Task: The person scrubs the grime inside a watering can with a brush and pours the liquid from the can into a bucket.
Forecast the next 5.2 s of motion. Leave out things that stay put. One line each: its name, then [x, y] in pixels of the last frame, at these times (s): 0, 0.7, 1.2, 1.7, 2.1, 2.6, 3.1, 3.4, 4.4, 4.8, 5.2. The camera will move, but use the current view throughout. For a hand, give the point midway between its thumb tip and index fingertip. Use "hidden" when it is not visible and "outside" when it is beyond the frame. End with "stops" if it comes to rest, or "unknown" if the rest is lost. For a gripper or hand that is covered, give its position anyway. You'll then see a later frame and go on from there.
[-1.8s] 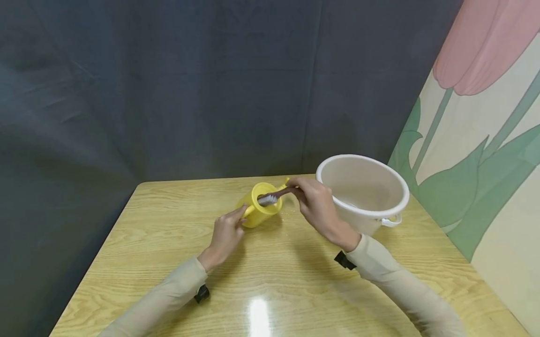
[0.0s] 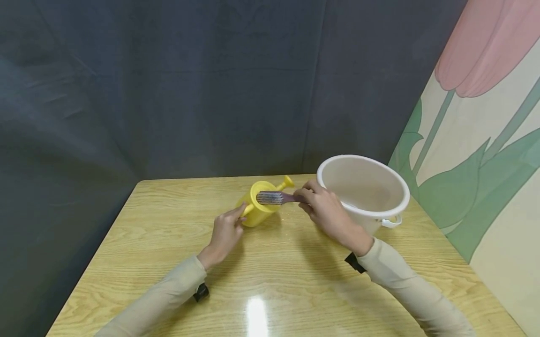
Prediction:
purple scrub brush: [283, 198] [283, 200] [284, 203] [288, 203] [290, 205] [295, 207] [298, 212] [300, 218] [301, 225] stops
right hand: [302, 201] [306, 205] [309, 213] [308, 217] [307, 218] [309, 224] [313, 228] [312, 232] stops

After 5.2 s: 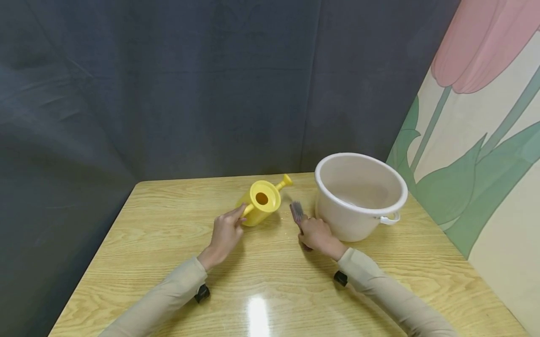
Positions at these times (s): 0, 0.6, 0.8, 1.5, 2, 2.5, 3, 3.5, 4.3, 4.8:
yellow watering can: [261, 203] [260, 202] [259, 202] [258, 203] [256, 203] [257, 203] [256, 201] [256, 199] [258, 196] [259, 192]
left hand: [251, 211] [251, 211] [251, 210] [253, 208] [252, 209] [253, 206] [250, 202] [250, 197] [249, 193] [250, 186]
right hand: [309, 232] [310, 234] [311, 233] [307, 222] [306, 219] [312, 216] [312, 210] [320, 207] [333, 201] [344, 192]

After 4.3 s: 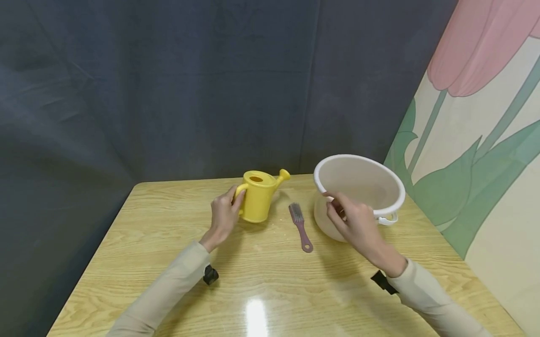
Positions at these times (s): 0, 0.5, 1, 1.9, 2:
yellow watering can: [257, 197] [259, 192] [260, 192] [267, 183] [269, 181]
left hand: [249, 194] [250, 187] [252, 184] [258, 177] [261, 175]
right hand: [333, 201] [343, 193] [363, 187] [385, 189] [385, 190]

